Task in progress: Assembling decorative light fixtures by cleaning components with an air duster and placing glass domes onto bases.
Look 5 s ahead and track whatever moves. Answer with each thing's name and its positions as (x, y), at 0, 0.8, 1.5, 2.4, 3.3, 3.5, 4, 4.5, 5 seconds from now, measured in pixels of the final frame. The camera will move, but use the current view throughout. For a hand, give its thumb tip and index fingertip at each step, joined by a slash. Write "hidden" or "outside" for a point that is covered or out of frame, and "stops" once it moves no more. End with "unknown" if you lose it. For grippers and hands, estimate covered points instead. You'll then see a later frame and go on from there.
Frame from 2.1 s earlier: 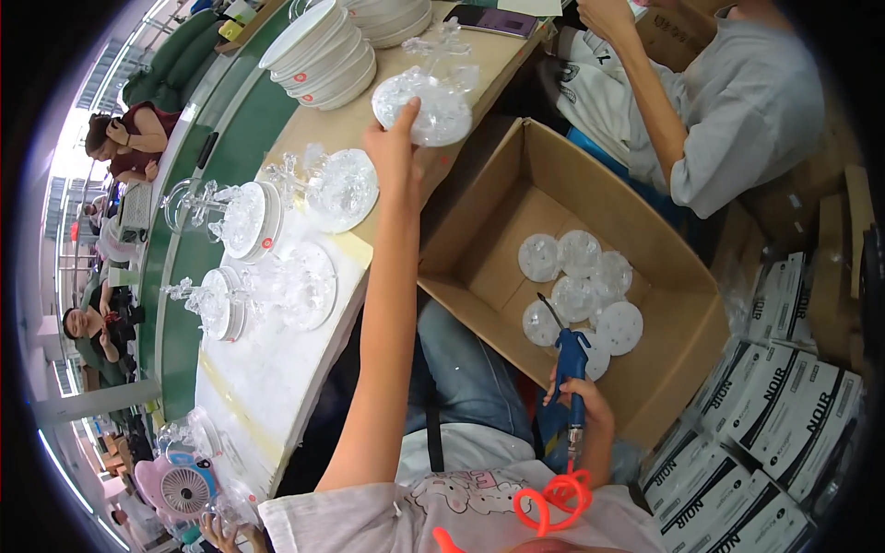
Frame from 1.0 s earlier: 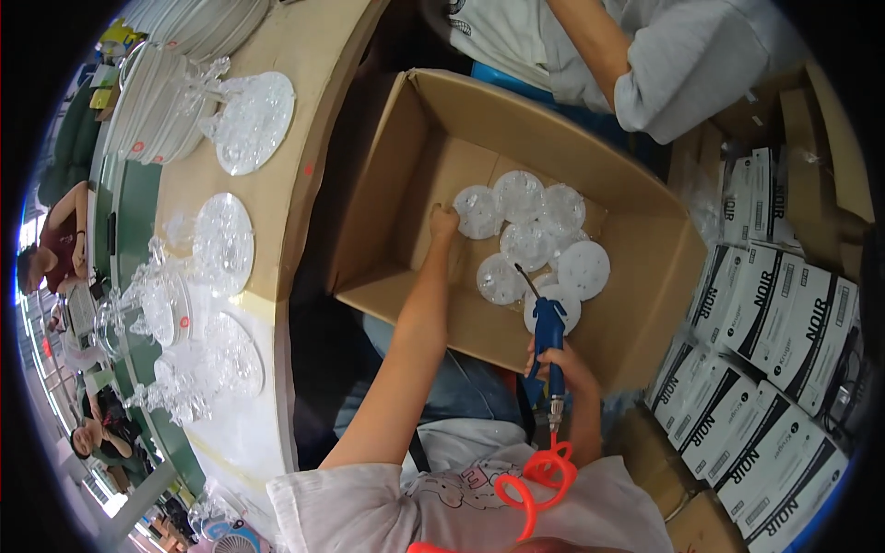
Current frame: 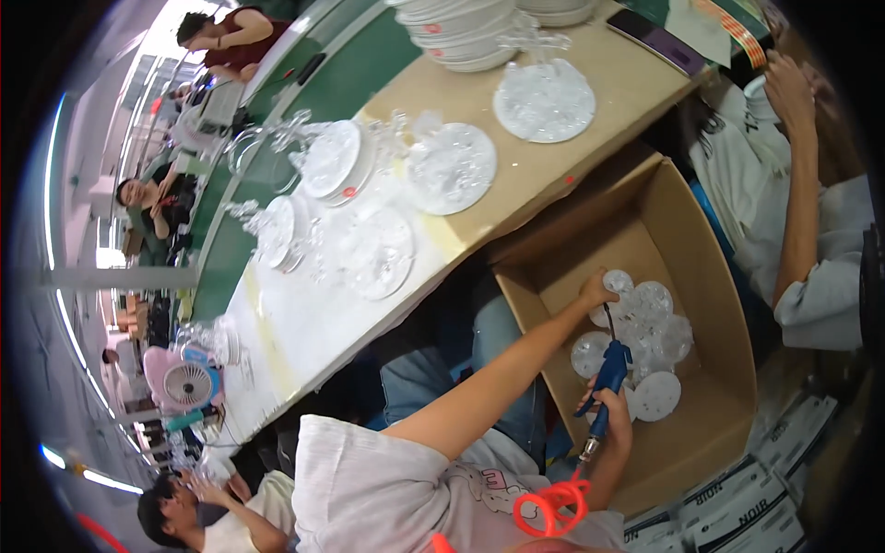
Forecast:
blue air duster gun with coiled hose: (610, 376) (607, 390) (593, 385) (602, 428) (612, 451) (630, 474) (617, 494) (627, 468) (592, 400)
clear cross ornament on disc: (613, 293) (592, 294) (590, 295) (490, 357) (304, 297) stops
clear cross ornament on disc: (655, 397) (655, 397) (655, 397) (655, 397) (655, 397) (655, 397) (647, 385) (673, 342) (620, 291)
left hand: (614, 299)/(605, 276) (599, 297)/(593, 273) (593, 293)/(585, 272) (450, 365)/(441, 294) (414, 340)/(409, 311) (626, 404)/(654, 375) (639, 402)/(674, 394) (663, 341)/(678, 313) (619, 308)/(623, 265)
right hand: (596, 393)/(591, 384) (596, 405)/(592, 401) (581, 400)/(577, 395) (587, 440)/(580, 432) (597, 462)/(594, 455) (609, 482)/(609, 471) (596, 503)/(605, 486) (602, 476)/(607, 459) (578, 414)/(575, 406)

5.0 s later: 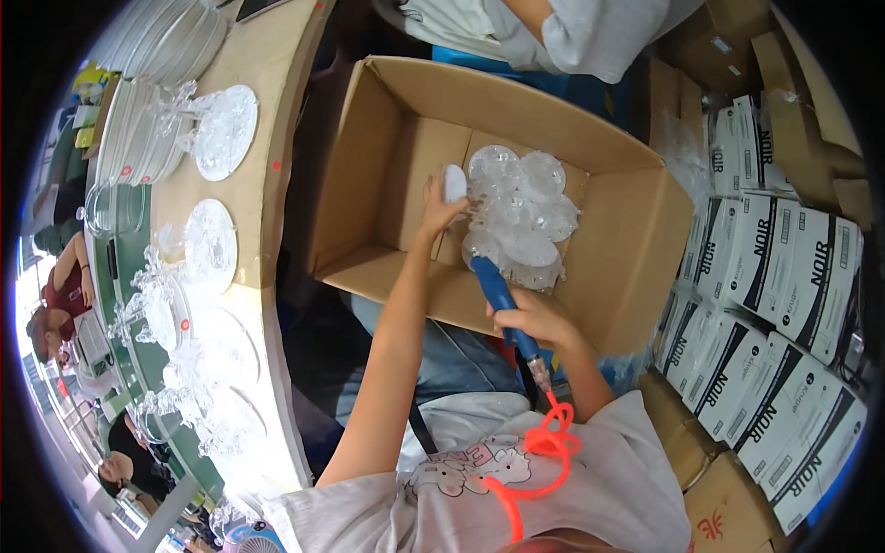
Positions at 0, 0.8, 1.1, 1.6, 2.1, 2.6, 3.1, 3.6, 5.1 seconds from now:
blue air duster gun with coiled hose: (498, 294) (505, 289) (491, 284) (515, 273) (498, 287) (451, 235) hidden hidden hidden
clear cross ornament on disc: (460, 188) (449, 196) (435, 195) (439, 199) (434, 198) (349, 349) (319, 503) (269, 447) (267, 452)
white base with clear cross ornament: (180, 387) (180, 387) (180, 387) (180, 387) (180, 387) (180, 387) (180, 387) (180, 387) (219, 464)
left hand: (468, 201)/(441, 167) (432, 184)/(445, 178) (406, 186)/(436, 176) (408, 186)/(440, 176) (409, 179)/(444, 169) (319, 352)/(340, 312) (308, 512)/(297, 481) (246, 459)/(254, 434) (244, 450)/(224, 456)
right hand: (496, 316)/(491, 311) (502, 312)/(499, 308) (487, 312)/(485, 308) (514, 297)/(507, 292) (507, 311)/(500, 306) (445, 214)/(443, 236) (384, 254)/(381, 252) (313, 471)/(307, 473) (163, 458)/(154, 438)

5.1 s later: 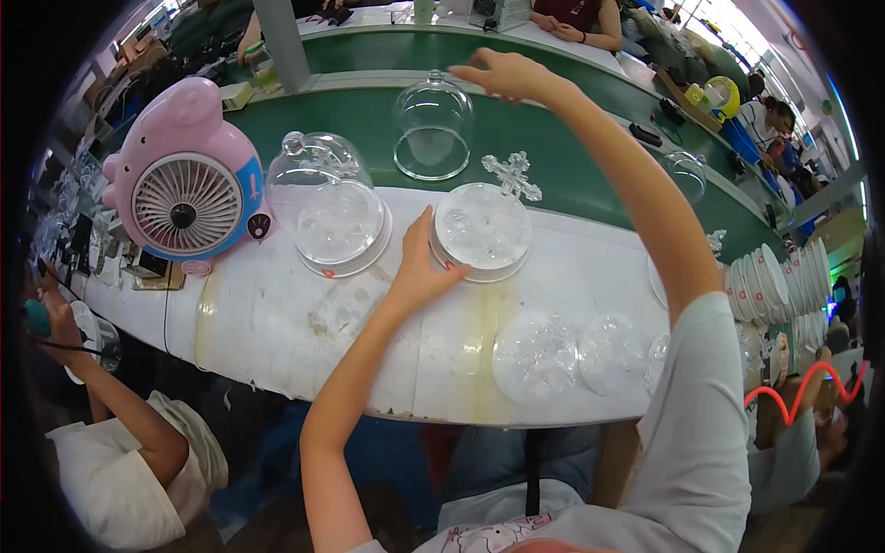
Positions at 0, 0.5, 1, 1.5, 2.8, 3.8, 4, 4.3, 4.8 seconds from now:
clear glass dome with knob: (433, 127) (475, 89) (509, 100) (526, 158) (505, 196) stops
left hand: (463, 267)/(431, 208) (480, 269)/(436, 203) (486, 266)/(449, 203) (484, 265)/(447, 205) (482, 264)/(445, 205) (480, 264)/(444, 205) (478, 263)/(443, 204) stops
right hand: (463, 83)/(483, 80) (517, 32)/(520, 22) (562, 6)/outside (552, 95)/(553, 87) (519, 138)/(554, 131) (519, 142)/(544, 128) (522, 140)/(542, 128) (518, 143)/(531, 119) (513, 147)/(530, 132)

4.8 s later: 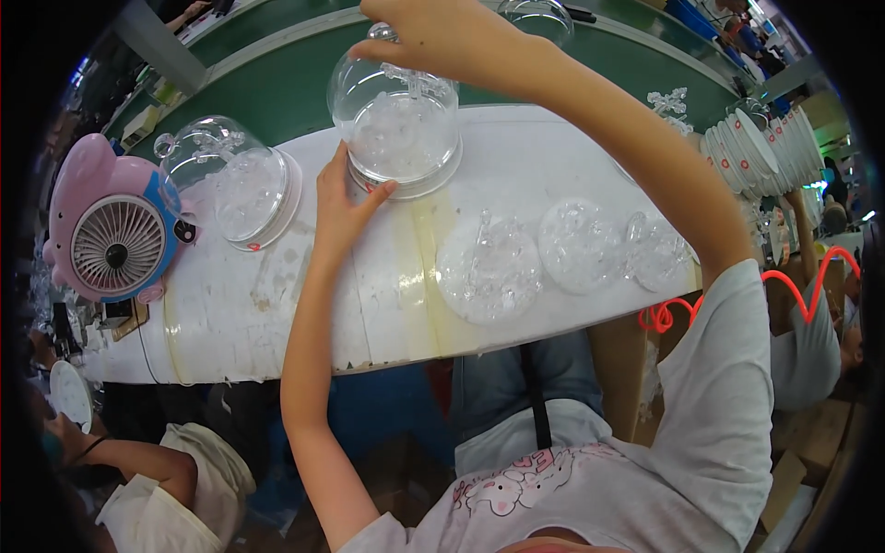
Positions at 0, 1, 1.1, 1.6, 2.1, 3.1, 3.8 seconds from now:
white base with clear cross ornament: (404, 144) (404, 145) (401, 146) (403, 150) (318, 265) (210, 377) (210, 377)
white base with clear cross ornament: (636, 142) (636, 142) (636, 142) (636, 142) (636, 142) (647, 159) (623, 143)
clear glass dome with knob: (394, 108) (397, 107) (392, 109) (390, 113) (281, 257) (167, 400) (167, 400)
left hand: (395, 188)/(344, 144) (388, 188)/(343, 144) (389, 190)/(347, 148) (395, 203)/(349, 154) (332, 317)/(275, 288) (326, 369)/(292, 364) (373, 213)/(377, 182)
right hand: (370, 52)/(392, 30) (411, 74)/(411, 21) (403, 86)/(393, 26) (447, 79)/(436, 112) (340, 195)/(338, 206) (605, 145)/(610, 147) (664, 164)/(650, 145)

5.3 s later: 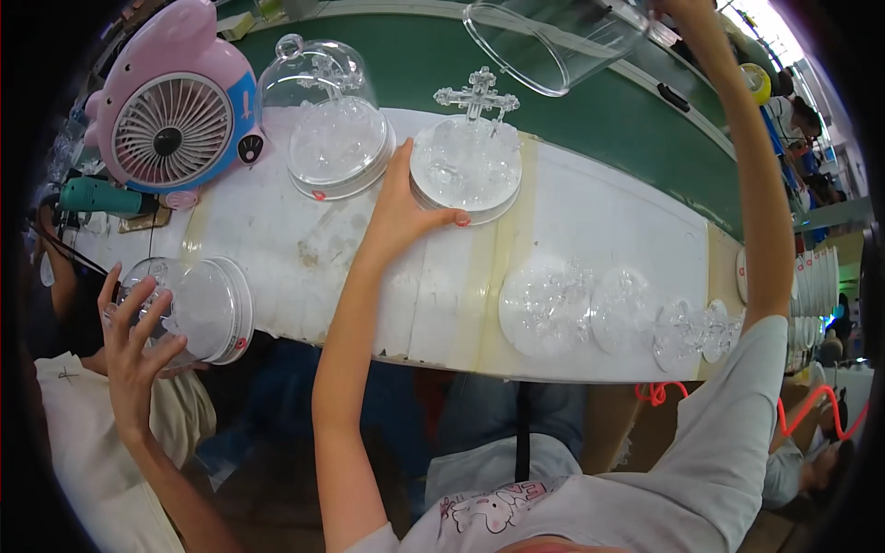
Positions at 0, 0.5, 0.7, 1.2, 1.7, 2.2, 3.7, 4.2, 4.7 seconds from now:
white base with clear cross ornament: (466, 169) (467, 168) (467, 169) (465, 168) (466, 168) (467, 169) (406, 239) (398, 248) (398, 248)
clear glass dome with knob: (560, 35) (487, 109) (480, 129) (475, 133) (481, 132) (487, 137) (382, 209) (374, 218) (374, 218)
white ring base: hidden hidden hidden hidden hidden hidden (784, 271) (791, 248) (581, 122)
left hand: (464, 217)/(410, 142) (468, 215)/(397, 134) (468, 216)/(401, 136) (469, 218)/(408, 139) (468, 220)/(411, 140) (467, 221)/(411, 141) (396, 284)/(329, 215) (326, 363)/(273, 344) (418, 421)/(389, 393)
right hand: outside (513, 16)/(513, 10) (499, 53)/(491, 35) (494, 61)/(495, 43) (495, 62)/(508, 45) (497, 71)/(511, 52) (780, 258)/(782, 253) (803, 251)/(804, 245) (594, 131)/(590, 119)

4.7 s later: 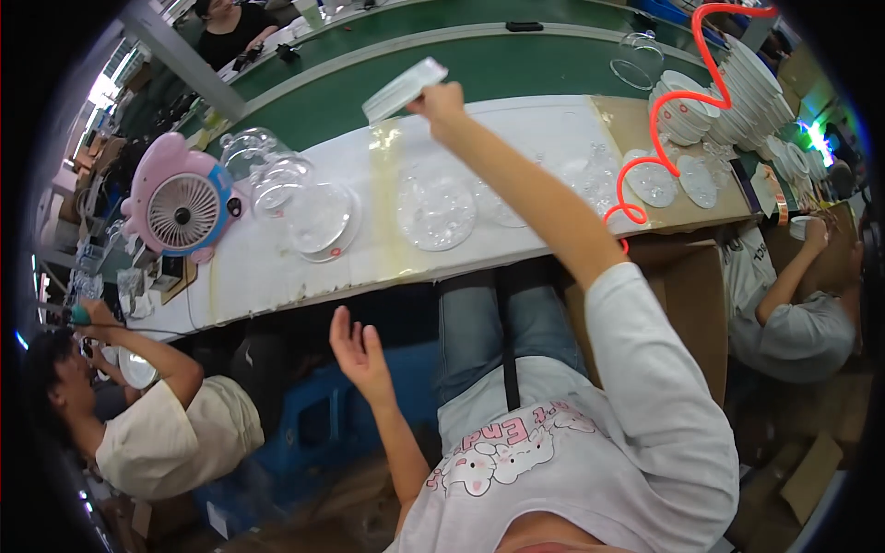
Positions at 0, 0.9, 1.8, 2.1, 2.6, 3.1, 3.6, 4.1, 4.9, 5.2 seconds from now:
clear cross ornament on disc: (436, 210) (436, 210) (401, 121) (408, 148) stops
white ring base: (405, 90) (377, 158) (397, 160) (401, 163) (403, 162) (406, 164) stops
left hand: (368, 329)/(340, 311) (366, 281)/(354, 256) (413, 195)/(390, 171) (420, 192)/(368, 161) (416, 194)/(366, 164) (418, 195)/(366, 164) (414, 193)/(369, 165) (414, 193)/(367, 166) (403, 191)/(364, 169) (396, 187)/(361, 166)
right hand: (416, 89)/(413, 84) (412, 163)/(395, 170) (399, 77)/(404, 70) (401, 108)/(394, 102) (396, 108)/(389, 99) (398, 112)/(387, 105) (396, 113)/(387, 107) (397, 113)/(386, 106) (460, 69)/(460, 55) (668, 78)/(675, 75)

